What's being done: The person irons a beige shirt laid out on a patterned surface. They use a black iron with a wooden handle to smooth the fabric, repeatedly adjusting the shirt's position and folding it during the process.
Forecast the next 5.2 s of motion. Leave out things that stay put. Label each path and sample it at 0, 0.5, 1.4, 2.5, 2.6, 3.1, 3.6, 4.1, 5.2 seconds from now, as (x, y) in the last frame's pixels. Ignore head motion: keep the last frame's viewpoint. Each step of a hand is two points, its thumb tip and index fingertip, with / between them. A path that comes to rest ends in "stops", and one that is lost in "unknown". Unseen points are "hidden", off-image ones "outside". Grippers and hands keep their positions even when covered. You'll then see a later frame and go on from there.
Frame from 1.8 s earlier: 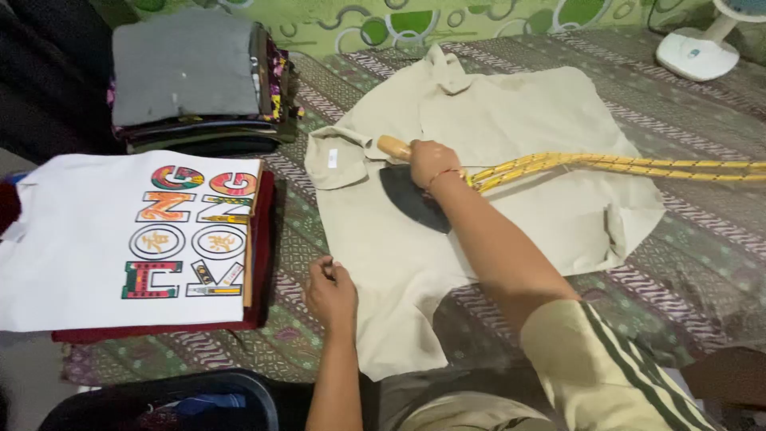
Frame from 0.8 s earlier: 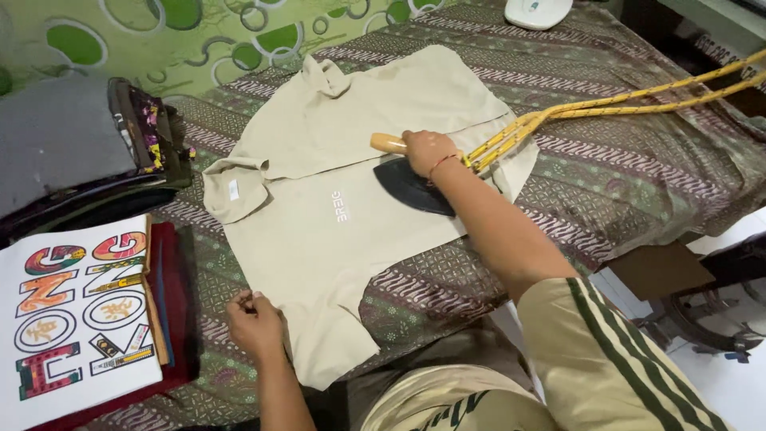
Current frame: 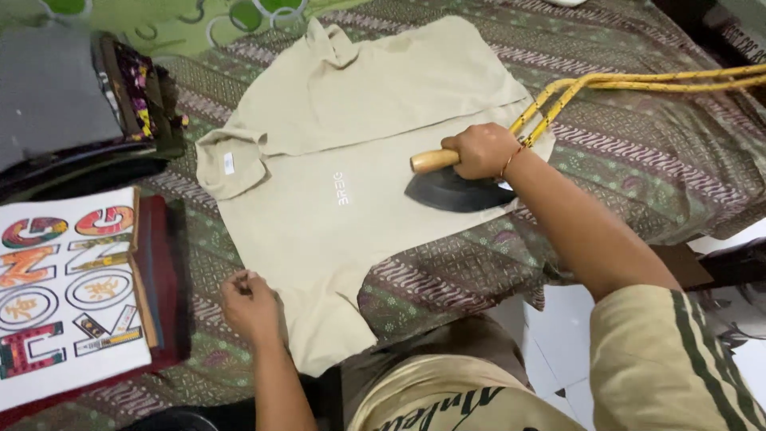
black iron with wooden handle: (463, 180) (415, 237) (472, 135) (623, 106) (623, 106) (623, 106) (623, 106) (612, 120) (574, 183)
beige collared shirt: (365, 165) (365, 165) (365, 165) (380, 166) (378, 167) (377, 168) (372, 163) stops
left hand: (253, 277)/(247, 277) (254, 279)/(245, 279) (246, 282)/(240, 282) (252, 275)/(248, 277) (252, 275)/(247, 275) (252, 277)/(248, 276) (251, 274)/(248, 275) (261, 274)/(239, 283) (272, 274)/(249, 269)
right hand: (463, 162)/(455, 154) (405, 219)/(401, 217) (471, 111)/(466, 112) (572, 183)/(584, 189) (572, 183)/(590, 192) (563, 182)/(562, 162) (594, 155)/(602, 136) (594, 105)/(620, 91) (580, 147)/(582, 141)

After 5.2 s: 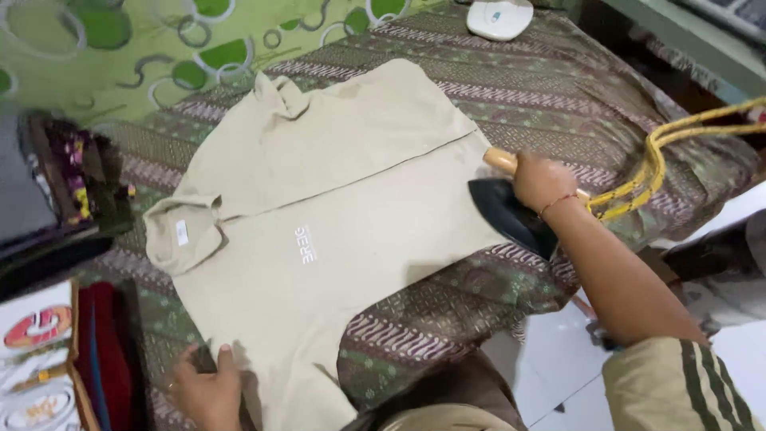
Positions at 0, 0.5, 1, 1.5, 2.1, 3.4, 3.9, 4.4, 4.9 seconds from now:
black iron with wooden handle: (523, 206) (519, 221) (529, 223) (524, 217) (494, 180) (512, 183) (475, 153) (499, 207) (521, 205)
left hand: (227, 353)/(201, 351) (424, 163)/(423, 151) (455, 140)/(454, 137) (453, 138)/(454, 136) (419, 167)/(419, 153) (233, 342)/(196, 348) (202, 355)/(185, 353) (206, 355)/(196, 352) (253, 353)/(228, 342)
right hand: (522, 172)/(523, 165) (510, 213)/(505, 178) (517, 219)/(513, 202) (518, 206)/(510, 192) (497, 147)/(497, 146) (515, 157)/(520, 146) (473, 117)/(482, 113) (507, 192)/(487, 179) (522, 179)/(519, 170)

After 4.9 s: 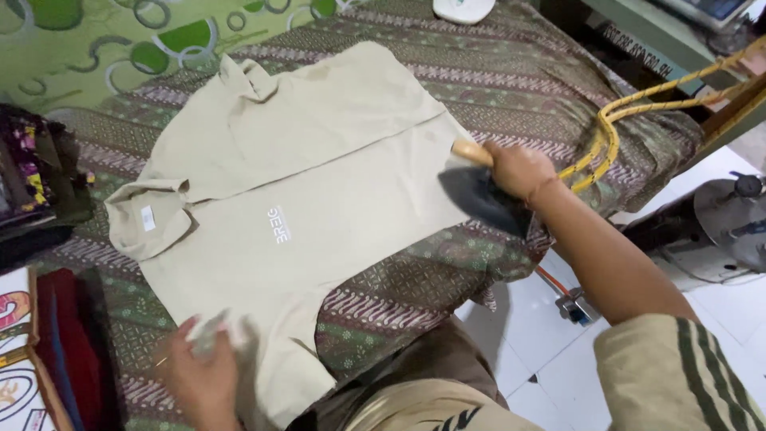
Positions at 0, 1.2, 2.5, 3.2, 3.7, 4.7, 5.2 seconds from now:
black iron with wooden handle: (491, 189) (440, 229) (449, 136) (436, 210) (390, 162) (479, 131) (488, 106)
left hand: (224, 335)/(198, 325) (299, 336)/(299, 316) (182, 329)/(154, 340) (175, 338)/(160, 330) (174, 338)/(163, 330) (160, 349)/(148, 346) (160, 348)/(144, 348)
right hand: (491, 163)/(489, 155) (440, 207)/(431, 201) (456, 106)/(452, 97) (432, 185)/(423, 182) (385, 136)/(381, 134) (482, 100)/(481, 96) (499, 77)/(500, 62)

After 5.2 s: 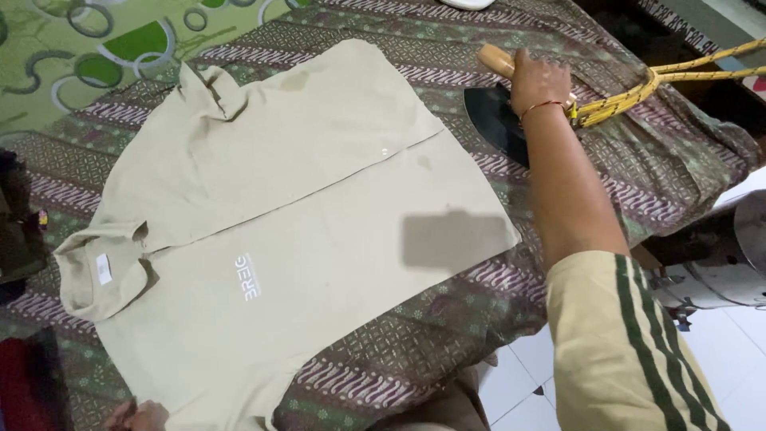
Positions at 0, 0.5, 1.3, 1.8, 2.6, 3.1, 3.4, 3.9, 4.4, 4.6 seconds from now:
beige collared shirt: (285, 230) (287, 229) (286, 236) (286, 242) (322, 280) (308, 283) (318, 284) (311, 284) stops
left hand: (152, 391)/(134, 393) (155, 395)/(144, 397) (153, 374)/(150, 379) (140, 415)/(124, 403) outside (137, 387)/(112, 392) (109, 379)/(104, 381) (152, 430)/outside (141, 409)/(121, 408) (134, 422)/(131, 412)
right hand: (524, 81)/(525, 62) (506, 220)/(525, 214) (512, 208)/(526, 205) (536, 212)/(547, 201) (531, 247)/(546, 240) (519, 242)/(545, 223) (512, 250)/(530, 234) (528, 251)/(549, 261) (520, 249)/(535, 238) (523, 240)/(535, 223)

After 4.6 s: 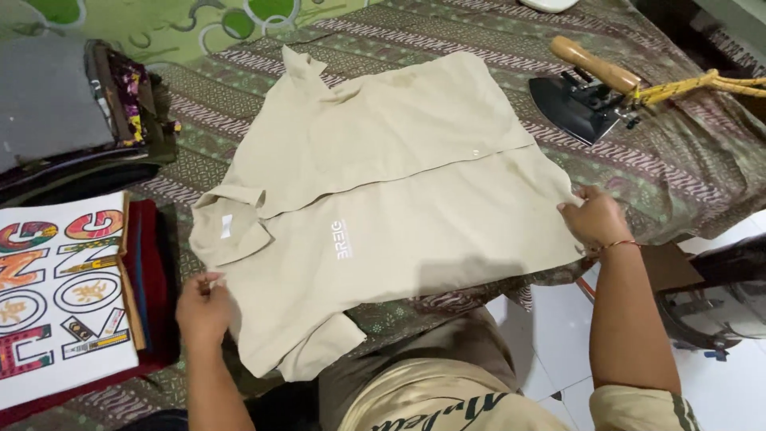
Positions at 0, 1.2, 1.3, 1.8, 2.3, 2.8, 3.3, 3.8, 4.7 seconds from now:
beige collared shirt: (378, 201) (389, 216) (382, 216) (394, 223) (390, 224) (383, 224) (385, 230) (377, 222) (384, 214)
left hand: (220, 287)/(219, 280) (243, 206)/(237, 212) (237, 203)/(227, 207) (277, 145)/(268, 151) (236, 133)/(229, 132) (233, 114)/(231, 114) (312, 115)/(314, 112) (317, 116)/(312, 106) (319, 120)/(293, 102)
right hand: (565, 210)/(580, 198) (493, 98)/(500, 94) (493, 92)/(493, 75) (480, 85)/(476, 81) (487, 76)/(482, 74) (483, 83)/(480, 79) (481, 82)/(480, 78) (481, 68)/(479, 70) (474, 78)/(493, 54)

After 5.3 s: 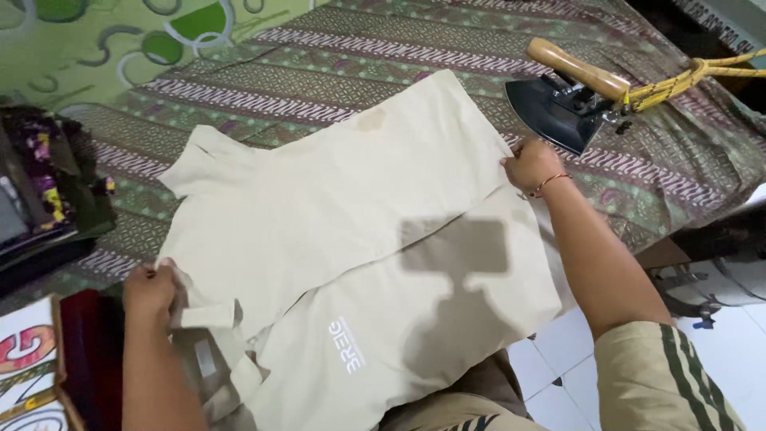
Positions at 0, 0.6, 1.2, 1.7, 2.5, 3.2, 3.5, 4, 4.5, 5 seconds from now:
beige collared shirt: (365, 266) (368, 270) (364, 272) (366, 272) (366, 269) (364, 267) (350, 271) (352, 280) (362, 280) (353, 290)
left hand: (165, 263)/(166, 274) (173, 253)/(161, 267) (167, 238)/(148, 235) (271, 173)/(268, 165) (161, 210)/(150, 222) (158, 227)/(130, 237) (163, 352)/(173, 312) (145, 359)/(135, 343) (183, 331)/(186, 324) (229, 366)/(208, 373)
right hand: (507, 163)/(517, 169) (499, 165)/(508, 160) (515, 143)/(506, 136) (446, 89)/(452, 87) (452, 96)/(462, 93) (448, 97)/(456, 82) (462, 166)/(460, 150) (483, 200)/(483, 188) (498, 214)/(496, 199) (487, 227)/(484, 210)

